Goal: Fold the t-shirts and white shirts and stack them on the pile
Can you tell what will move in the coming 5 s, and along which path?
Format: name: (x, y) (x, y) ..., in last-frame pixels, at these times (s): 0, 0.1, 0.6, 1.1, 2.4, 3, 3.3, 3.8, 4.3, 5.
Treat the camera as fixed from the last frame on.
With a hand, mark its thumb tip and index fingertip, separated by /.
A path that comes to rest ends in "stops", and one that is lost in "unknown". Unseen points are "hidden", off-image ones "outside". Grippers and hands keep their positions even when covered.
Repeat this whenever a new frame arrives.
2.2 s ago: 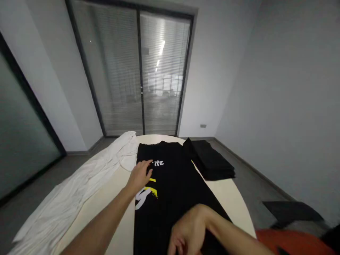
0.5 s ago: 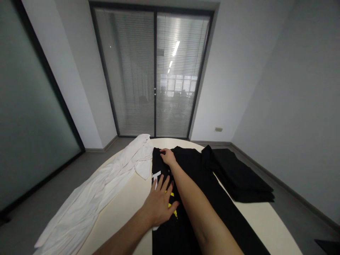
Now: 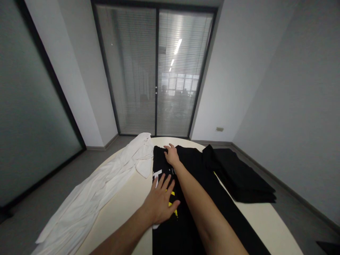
black t-shirt with yellow and white print: (183, 193) (183, 194) (189, 201) (192, 205) (191, 204) (190, 200) (189, 199) (189, 199) (189, 200) (186, 203)
left hand: (181, 202)/(176, 181) (180, 202)/(176, 181) (179, 195)/(176, 182) (179, 195)/(176, 182) (178, 198)/(176, 182) (178, 198)/(176, 182) (179, 197)/(176, 181) (175, 190)/(176, 182) (182, 203)/(181, 184) (181, 204)/(178, 183)
right hand: (166, 151)/(165, 145) (164, 153)/(162, 148) (177, 170)/(175, 164) (215, 163)/(213, 157) (198, 168)/(195, 164) (196, 162)/(198, 165) (202, 162)/(204, 160) (198, 164)/(198, 157) (201, 162)/(196, 152) (182, 172)/(183, 161)

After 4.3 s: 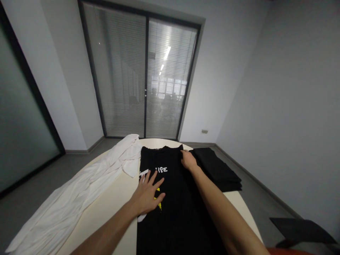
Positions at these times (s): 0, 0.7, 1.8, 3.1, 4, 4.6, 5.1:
black t-shirt with yellow and white print: (172, 193) (168, 195) (169, 200) (162, 199) stops
left hand: (165, 194)/(164, 178) (164, 195)/(163, 178) (142, 181)/(143, 179) (155, 185)/(156, 183) (152, 188)/(158, 189) (159, 195)/(164, 196) (171, 206)/(164, 201)
right hand: (184, 159)/(180, 150) (166, 168)/(168, 159) (200, 208)/(200, 204) (178, 226)/(167, 219) (169, 227)/(161, 227) (166, 230)/(161, 229) (172, 177)/(172, 176)

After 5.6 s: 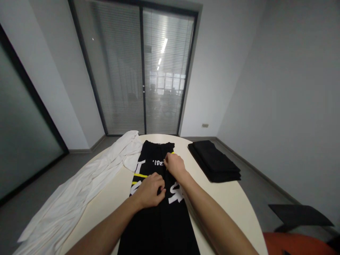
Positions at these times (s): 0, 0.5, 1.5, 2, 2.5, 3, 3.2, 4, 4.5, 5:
black t-shirt with yellow and white print: (158, 187) (159, 187) (161, 189) (160, 190) (161, 192) (162, 200) (160, 199) (159, 189) stops
left hand: (163, 191)/(161, 192) (162, 192)/(165, 189) (160, 186)/(165, 180) (153, 184)/(161, 182) (154, 187)/(161, 187) (162, 183)/(165, 180) (159, 184)/(165, 172) (158, 182)/(164, 169) stops
right hand: (166, 160)/(167, 160) (165, 167)/(158, 161) (174, 168)/(175, 167) (169, 252)/(160, 243) outside outside (173, 167)/(172, 169) (175, 143)/(173, 144) (163, 149)/(163, 147) (158, 150)/(158, 150)

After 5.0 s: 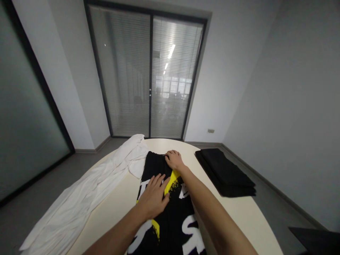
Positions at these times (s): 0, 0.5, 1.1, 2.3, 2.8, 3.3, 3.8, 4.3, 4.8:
left hand: (167, 194)/(170, 179) (158, 185)/(161, 185) (160, 186)/(164, 180) (166, 189)/(162, 174) (167, 190)/(163, 174) (167, 189)/(163, 174) (165, 189)/(164, 174) (167, 189)/(164, 174) (150, 164)/(151, 162)
right hand: (166, 157)/(165, 156) (160, 153)/(160, 152) (162, 158)/(161, 150) (159, 168)/(161, 162) (164, 166)/(164, 159) (182, 158)/(182, 157) (177, 153)/(177, 155) (175, 156)/(178, 151) (174, 157)/(175, 153)

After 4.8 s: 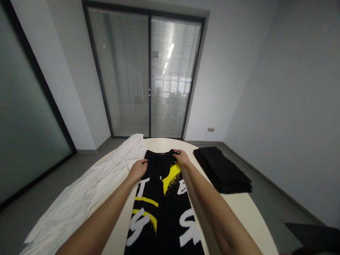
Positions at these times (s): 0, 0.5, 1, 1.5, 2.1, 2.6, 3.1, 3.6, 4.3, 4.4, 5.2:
black t-shirt with yellow and white print: (164, 198) (166, 189) (167, 192) (169, 228) (176, 193) (176, 200) (177, 189) (176, 189) (176, 193) stops
left hand: (148, 162)/(149, 160) (154, 146)/(156, 143) (148, 164)/(144, 154) outside/(140, 249) (163, 194)/(163, 190) (150, 239)/(158, 217) (158, 206)/(162, 206) (158, 210)/(163, 203) (158, 203)/(159, 195) (158, 198)/(158, 195) (165, 201)/(165, 187)
right hand: (172, 155)/(173, 152) (178, 147)/(178, 142) (186, 164)/(187, 149) outside/(202, 246) (190, 191)/(187, 184) (205, 249)/(197, 226) (196, 215)/(197, 208) (198, 223)/(193, 211) (197, 221)/(194, 211) (197, 216)/(195, 211) (168, 188)/(169, 171)

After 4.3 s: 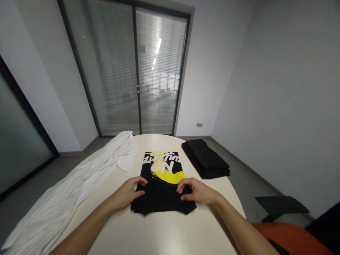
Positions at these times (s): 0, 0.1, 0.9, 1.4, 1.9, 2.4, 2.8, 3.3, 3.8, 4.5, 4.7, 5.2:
black t-shirt with yellow and white print: (163, 180) (163, 181) (163, 183) (164, 196) (164, 197) (165, 195) (165, 195) (166, 187) (165, 180) (161, 177) stops
left hand: (146, 191)/(147, 184) (146, 186)/(146, 184) (152, 188)/(152, 176) (155, 189)/(157, 175) (157, 182)/(158, 171) (149, 185)/(153, 177) (151, 185)/(152, 183) (152, 193)/(155, 185) (151, 175)/(152, 169) (143, 166)/(145, 159) (147, 174)/(145, 160) (143, 171)/(143, 159)
right hand: (180, 201)/(178, 193) (180, 196)/(179, 193) (156, 177)/(157, 162) (163, 174)/(164, 162) (167, 170)/(166, 162) (166, 242)/(162, 226) (164, 234)/(160, 226) (165, 190)/(164, 189) (195, 207)/(180, 187) (179, 164)/(176, 163) (176, 166)/(174, 165) (179, 165)/(178, 156)

